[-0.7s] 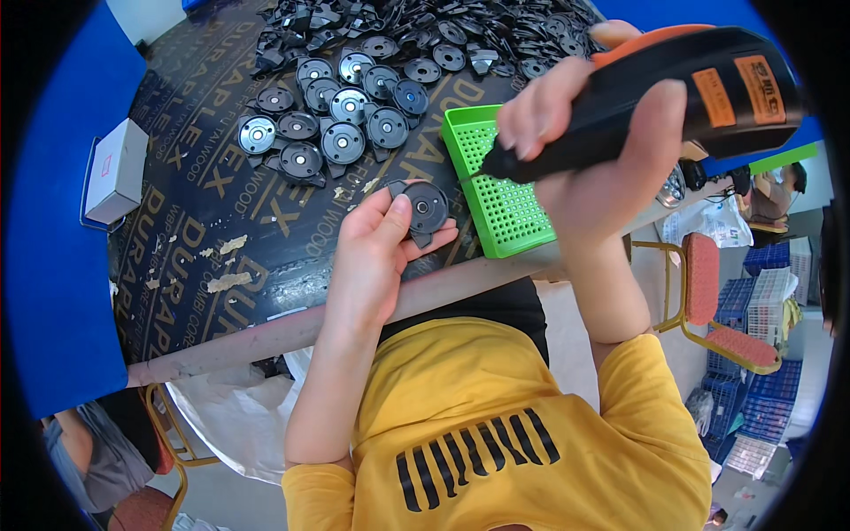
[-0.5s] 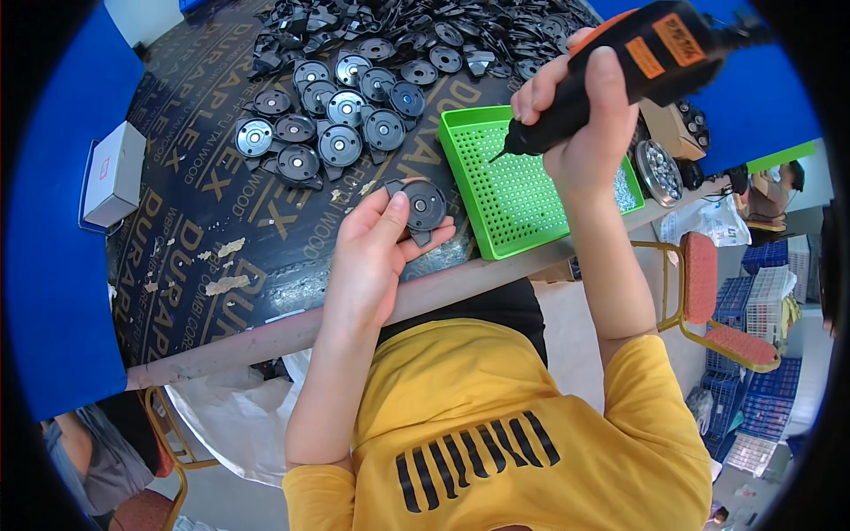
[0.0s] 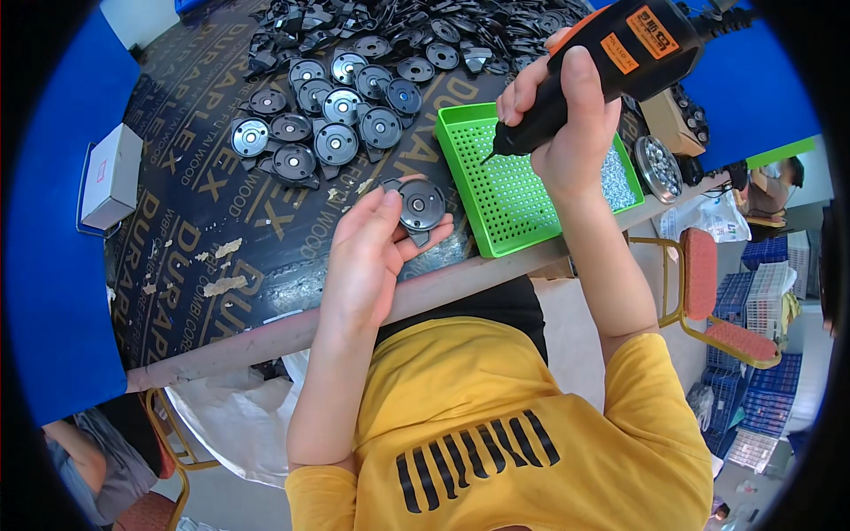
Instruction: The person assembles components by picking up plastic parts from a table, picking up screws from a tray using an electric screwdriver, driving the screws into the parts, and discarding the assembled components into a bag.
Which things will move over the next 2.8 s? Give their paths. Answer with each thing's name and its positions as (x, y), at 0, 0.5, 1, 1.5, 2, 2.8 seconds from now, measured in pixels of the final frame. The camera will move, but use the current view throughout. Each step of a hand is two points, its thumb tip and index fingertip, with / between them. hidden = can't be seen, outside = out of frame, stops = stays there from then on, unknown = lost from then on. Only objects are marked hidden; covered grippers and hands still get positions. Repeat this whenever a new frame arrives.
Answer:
black and orange electric screwdriver: (600, 73) (640, 142) (622, 136) (608, 148) (607, 161) (675, 215)
round black plastic part with metal disc: (417, 207) (421, 206) (422, 206) (418, 207) (415, 204) (260, 390)
left hand: (391, 189)/(421, 186) (396, 191)/(427, 188) (398, 189)/(429, 188) (398, 191)/(427, 190) (395, 192)/(420, 182) (252, 386)/(259, 371)
right hand: (570, 53)/(546, 71) (712, 160)/(594, 58) (674, 127)/(546, 45) (579, 167)/(513, 88) (597, 191)/(515, 123) (594, 247)/(629, 194)

